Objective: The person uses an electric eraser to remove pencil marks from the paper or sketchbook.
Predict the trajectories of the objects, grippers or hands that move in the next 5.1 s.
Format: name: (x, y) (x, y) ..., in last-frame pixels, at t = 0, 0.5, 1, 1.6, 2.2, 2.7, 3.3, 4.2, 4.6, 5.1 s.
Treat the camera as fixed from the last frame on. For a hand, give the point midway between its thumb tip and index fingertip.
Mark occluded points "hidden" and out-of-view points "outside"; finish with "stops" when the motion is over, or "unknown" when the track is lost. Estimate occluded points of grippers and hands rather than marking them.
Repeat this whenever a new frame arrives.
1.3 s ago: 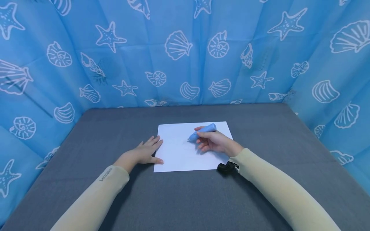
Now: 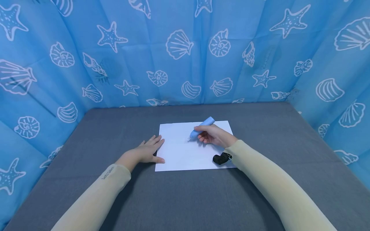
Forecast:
blue electric eraser: (202, 128) (195, 126) stops
right hand: (199, 131) (194, 131) stops

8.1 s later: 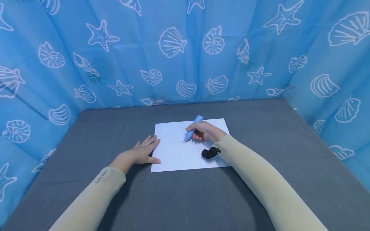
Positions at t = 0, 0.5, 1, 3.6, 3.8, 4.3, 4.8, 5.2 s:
blue electric eraser: (194, 128) (197, 127) (209, 130) (206, 135) (205, 136) (204, 135) (205, 134) (201, 134)
right hand: (192, 131) (194, 132) (204, 130) (203, 137) (203, 136) (202, 136) (201, 136) (199, 136)

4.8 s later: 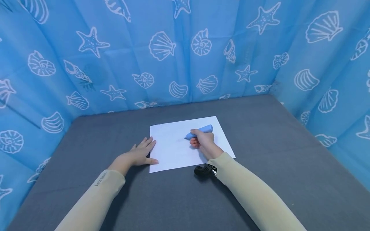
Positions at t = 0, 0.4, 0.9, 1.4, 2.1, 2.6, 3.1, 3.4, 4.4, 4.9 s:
blue electric eraser: (199, 132) (195, 132) (194, 132) (194, 131) (192, 133) (191, 132) (193, 132) (192, 132) (189, 134) (192, 131)
right hand: (196, 134) (193, 134) (192, 134) (190, 135) stops

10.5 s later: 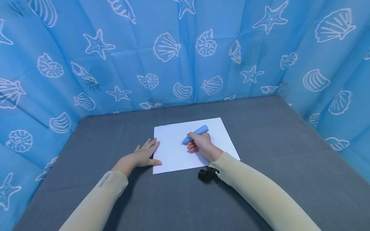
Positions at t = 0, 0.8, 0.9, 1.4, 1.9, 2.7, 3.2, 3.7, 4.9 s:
blue electric eraser: (195, 134) (198, 134) (201, 132) (204, 133) (208, 132) (213, 131) (220, 131) (224, 131) (200, 132)
right hand: (193, 137) (196, 136) (197, 136) (200, 136) (204, 135) (209, 134) (216, 134) (220, 134) (196, 136)

